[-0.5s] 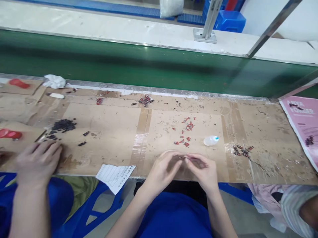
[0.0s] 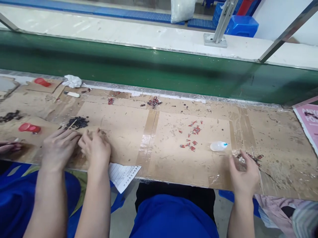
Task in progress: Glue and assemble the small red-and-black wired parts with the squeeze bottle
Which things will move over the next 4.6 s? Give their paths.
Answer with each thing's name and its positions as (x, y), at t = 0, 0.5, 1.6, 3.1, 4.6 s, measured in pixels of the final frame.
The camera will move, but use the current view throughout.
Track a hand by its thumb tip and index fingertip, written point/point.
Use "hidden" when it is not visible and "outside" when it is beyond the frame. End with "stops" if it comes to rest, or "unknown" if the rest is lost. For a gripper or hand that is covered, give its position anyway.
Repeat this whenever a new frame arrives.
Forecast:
glue squeeze bottle with blue tip: (218, 146) (213, 144) (220, 160) (200, 161) (218, 148)
left hand: (85, 131)/(81, 140) (136, 141)/(134, 135) (181, 161)/(184, 162) (176, 159)/(178, 159) (176, 153)/(178, 153)
right hand: (230, 156)/(238, 150) (206, 145)/(211, 141) (219, 157)/(215, 155) (194, 158)/(194, 163) (210, 148)/(224, 150)

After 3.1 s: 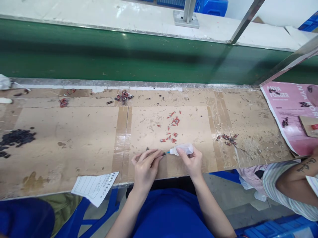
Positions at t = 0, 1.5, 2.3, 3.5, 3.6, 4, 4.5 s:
glue squeeze bottle with blue tip: (182, 150) (198, 134) stops
left hand: (159, 153)/(162, 152) (159, 147)/(161, 146) (148, 137)/(152, 136) (163, 159)/(165, 155) stops
right hand: (177, 148)/(178, 153) (192, 136)/(205, 135) (168, 127)/(165, 128) (167, 157)/(168, 158) (167, 157)/(169, 159) (169, 158)/(168, 159) (168, 159)/(163, 160)

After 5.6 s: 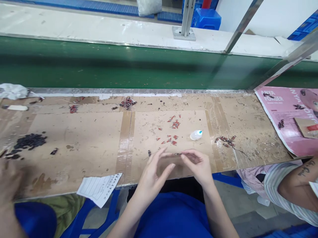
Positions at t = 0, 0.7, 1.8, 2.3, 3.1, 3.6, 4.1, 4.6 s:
glue squeeze bottle with blue tip: (196, 136) (195, 135) (173, 151) (171, 151) (171, 151) (172, 150) (198, 139) (201, 136)
small black plastic part: (150, 153) hidden (155, 155) stops
left hand: (167, 162)/(166, 149) (151, 150)/(154, 148) (151, 156)/(152, 153) (151, 156)/(152, 154) (151, 156)/(152, 154) (152, 156)/(152, 154) (152, 153)/(152, 152) (158, 148)/(160, 151)
right hand: (182, 155)/(182, 154) (190, 139)/(196, 135) (169, 150)/(168, 152) (167, 150)/(168, 152) (168, 149)/(167, 152) (169, 149)/(168, 152) (193, 142)/(202, 140) (190, 148)/(203, 144)

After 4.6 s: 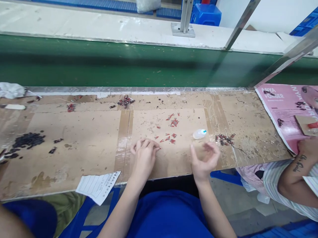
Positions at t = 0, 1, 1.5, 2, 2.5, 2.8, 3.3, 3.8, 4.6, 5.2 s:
glue squeeze bottle with blue tip: (199, 134) (199, 134) (199, 134) (199, 134) (199, 134) (199, 134) (199, 134) (198, 132) (195, 143) (185, 145)
small black plastic part: (155, 153) (156, 154) (156, 155) (160, 156) (161, 159) (165, 158) hidden hidden hidden hidden
small black plastic part: (52, 150) (52, 150) (52, 150) (52, 150) (52, 150) (52, 150) (52, 150) (97, 150) (154, 151) (160, 153)
tiny red piece: hidden (158, 153) (159, 154) (162, 155) (163, 158) (168, 157) hidden hidden hidden hidden
left hand: (157, 146)/(159, 149) (152, 154)/(155, 154) (155, 156)/(156, 154) (159, 157)/(159, 156) (161, 161)/(162, 159) (165, 161)/(165, 157) (99, 145)/(99, 140) (68, 141)/(72, 140) (151, 153)/(153, 150) (153, 154)/(160, 152)
right hand: (189, 146)/(202, 142) (159, 154)/(158, 154) (160, 155)/(157, 155) (162, 157)/(159, 155) (161, 160)/(165, 156) (166, 160)/(168, 158) (222, 144)/(226, 140) (192, 133)/(200, 126) (193, 144)/(194, 141) (185, 143)/(182, 145)

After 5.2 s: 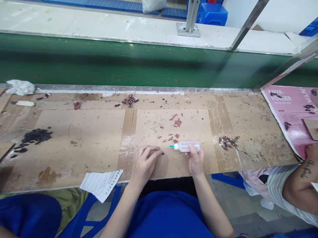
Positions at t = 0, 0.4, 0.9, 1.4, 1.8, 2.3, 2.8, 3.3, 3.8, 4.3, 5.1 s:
glue squeeze bottle with blue tip: (188, 146) (192, 147) (185, 148) (184, 148) (186, 148) (184, 149) (200, 144) (201, 138) stops
tiny red piece: hidden hidden hidden hidden hidden hidden hidden hidden hidden (173, 147) (169, 153)
left hand: (156, 154)/(163, 153) (163, 149)/(166, 149) (163, 150)/(165, 145) (163, 150)/(166, 147) (164, 150)/(166, 147) (164, 149)/(166, 148) (164, 151)/(166, 149) (157, 136)/(163, 137) (169, 145)/(169, 146) (164, 149)/(167, 145) (168, 153)/(168, 154)
right hand: (188, 144)/(185, 146) (191, 144)/(188, 144) (181, 146)/(182, 149) (181, 146)/(181, 149) (183, 146)/(183, 151) (181, 147)/(182, 151) (198, 144)/(198, 142) (194, 142)/(211, 136) (172, 151)/(174, 145) (174, 148)/(171, 146) (170, 155)/(168, 154)

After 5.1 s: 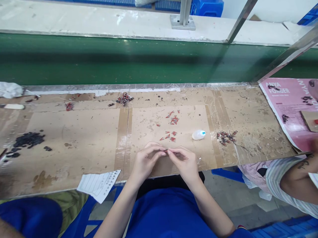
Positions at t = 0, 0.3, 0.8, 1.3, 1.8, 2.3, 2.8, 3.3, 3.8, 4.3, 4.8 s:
small black plastic part: (165, 151) (166, 151) (166, 152) (165, 154) (165, 158) (166, 155) (168, 153) (166, 154) (165, 155) (166, 156) (169, 157)
tiny red piece: (167, 151) (168, 151) (168, 151) (167, 154) (168, 157) (168, 155) (171, 153) (170, 153) (169, 154) (169, 156) (171, 157)
left hand: (166, 151)/(166, 152) (166, 154)/(167, 152) (165, 154)/(167, 152) (165, 155)/(166, 154) (165, 160)/(167, 159) (166, 156)/(168, 157) (168, 156)/(168, 152) (166, 156)/(166, 154) (166, 156)/(165, 156) (167, 157)/(168, 157) (169, 159)/(170, 159)
right hand: (168, 152)/(165, 152) (168, 152)/(167, 150) (169, 153)/(166, 151) (167, 156)/(169, 152) (167, 158)/(169, 152) (168, 158)/(170, 149) (171, 154)/(173, 151) (173, 154)/(174, 152) (169, 156)/(169, 155) (171, 158)/(168, 157) (172, 160)/(173, 157)

